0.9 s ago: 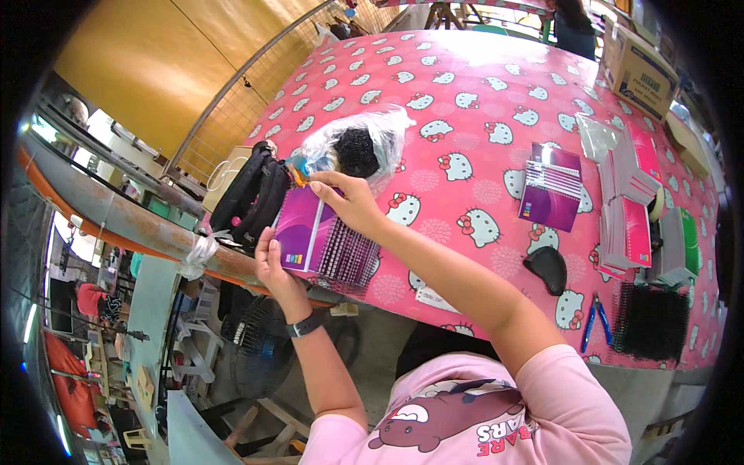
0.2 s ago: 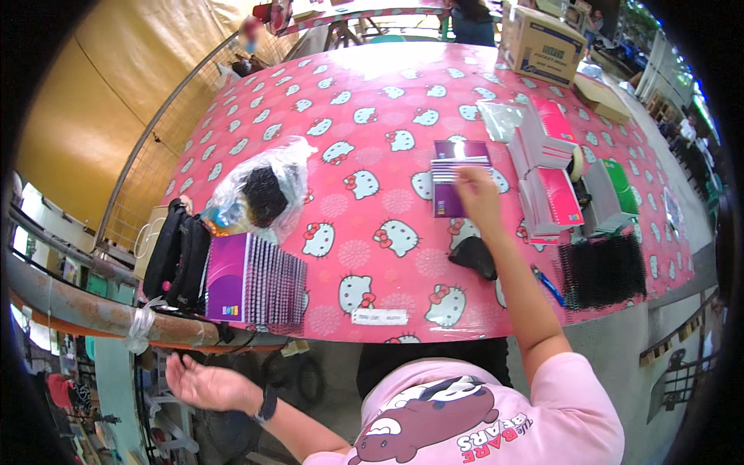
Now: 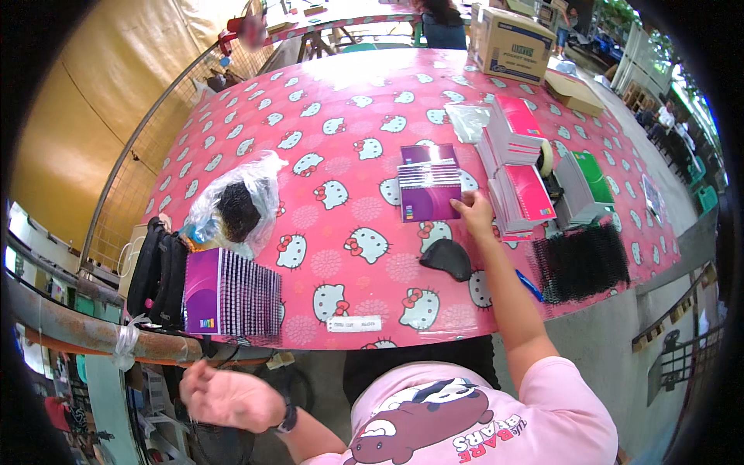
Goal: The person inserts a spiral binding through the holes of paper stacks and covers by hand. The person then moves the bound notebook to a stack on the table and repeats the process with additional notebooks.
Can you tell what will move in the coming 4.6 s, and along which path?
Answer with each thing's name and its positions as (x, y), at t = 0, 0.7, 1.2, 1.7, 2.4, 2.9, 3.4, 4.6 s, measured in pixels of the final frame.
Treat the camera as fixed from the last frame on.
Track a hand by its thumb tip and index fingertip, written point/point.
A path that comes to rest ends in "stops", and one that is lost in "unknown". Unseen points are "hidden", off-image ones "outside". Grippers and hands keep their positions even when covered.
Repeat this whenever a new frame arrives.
purple notebook with punched pages: (431, 203) (416, 301) (435, 299) (428, 299) (433, 303) (432, 304) (430, 304) (430, 313)
black spiral binding coil: hidden hidden hidden (546, 265) (482, 294) (475, 311) (462, 306) (472, 318)
black curved rubber pad: (446, 259) (446, 259) (446, 259) (446, 259) (446, 259) (446, 259) (433, 268) (471, 298)
left hand: (234, 402)/(195, 384) (395, 309)/(389, 293) (421, 305)/(432, 293) (441, 305)/(439, 294) (445, 308)/(442, 300) (460, 315)/(454, 305) (445, 313)/(443, 304) (443, 316)/(435, 291)
right hand: (455, 198)/(464, 194) (442, 296)/(444, 283) (506, 270)/(507, 264) (552, 252)/(550, 246) (477, 301)/(470, 290) (466, 305)/(457, 287) (437, 289)/(428, 258) (473, 303)/(457, 293)

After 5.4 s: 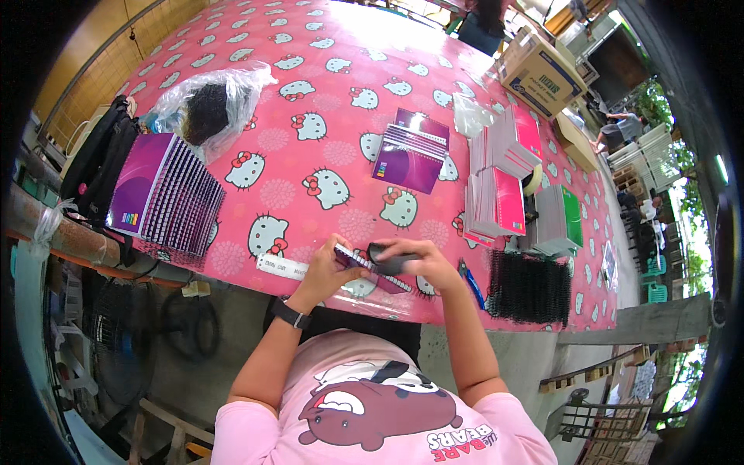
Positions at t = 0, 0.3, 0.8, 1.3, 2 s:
purple notebook with punched pages: (370, 270) (372, 271) (381, 270) (374, 267) (270, 242)
black spiral binding coil: (372, 266) (374, 267) (383, 263) (375, 263) (269, 239)
black curved rubber pad: (391, 259) (377, 246) (420, 238) (416, 249) (416, 249)
left hand: (367, 274)/(346, 253) (368, 274)/(348, 252) (371, 270)/(352, 250) (372, 271)/(364, 254) (287, 248)/(263, 227)
right hand: (397, 262)/(386, 251) (382, 257)/(376, 241) (403, 246)/(416, 218) (364, 273)/(374, 253) (282, 244)/(275, 224)

